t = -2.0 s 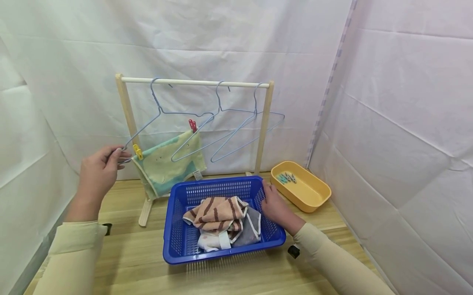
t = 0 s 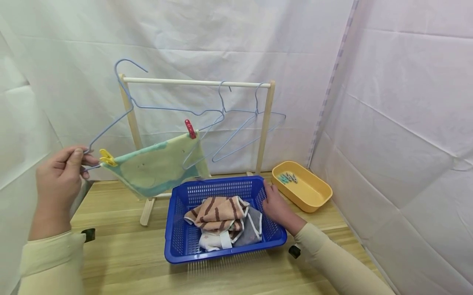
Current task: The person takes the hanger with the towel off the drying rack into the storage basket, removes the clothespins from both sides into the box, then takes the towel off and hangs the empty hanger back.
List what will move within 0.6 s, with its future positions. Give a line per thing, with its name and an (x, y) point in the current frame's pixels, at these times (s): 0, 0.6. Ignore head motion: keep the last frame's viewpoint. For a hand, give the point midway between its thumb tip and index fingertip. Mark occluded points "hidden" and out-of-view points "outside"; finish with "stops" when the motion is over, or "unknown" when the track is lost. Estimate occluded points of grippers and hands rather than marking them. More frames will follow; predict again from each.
blue wire hanger: (134, 107) (140, 116)
light green towel: (159, 166) (162, 180)
red clothespin: (191, 129) (197, 146)
yellow clothespin: (108, 158) (103, 166)

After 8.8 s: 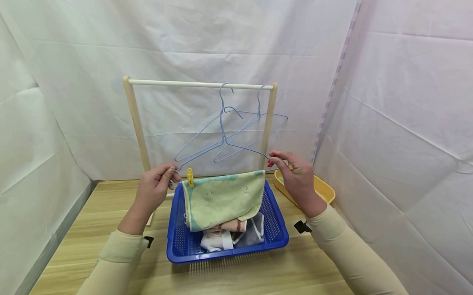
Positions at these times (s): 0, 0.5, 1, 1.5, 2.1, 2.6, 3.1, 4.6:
red clothespin: (271, 162) (283, 154) (298, 147) (301, 153) (299, 167) (294, 178) (291, 186) (294, 190)
right hand: (272, 157) (286, 149) (301, 142) (301, 148) (298, 167) (293, 184) (294, 190) (293, 184)

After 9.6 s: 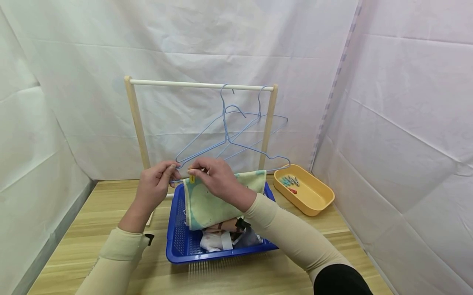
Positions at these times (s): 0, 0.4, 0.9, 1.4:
yellow clothespin: (192, 177) (195, 169) (198, 165) (206, 163)
right hand: (188, 174) (191, 168) (194, 168) (201, 166)

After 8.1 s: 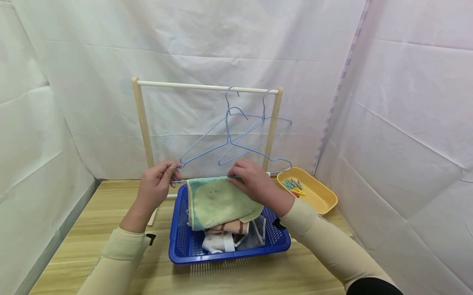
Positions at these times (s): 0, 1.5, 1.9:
right hand: (227, 180) (227, 173) (227, 168)

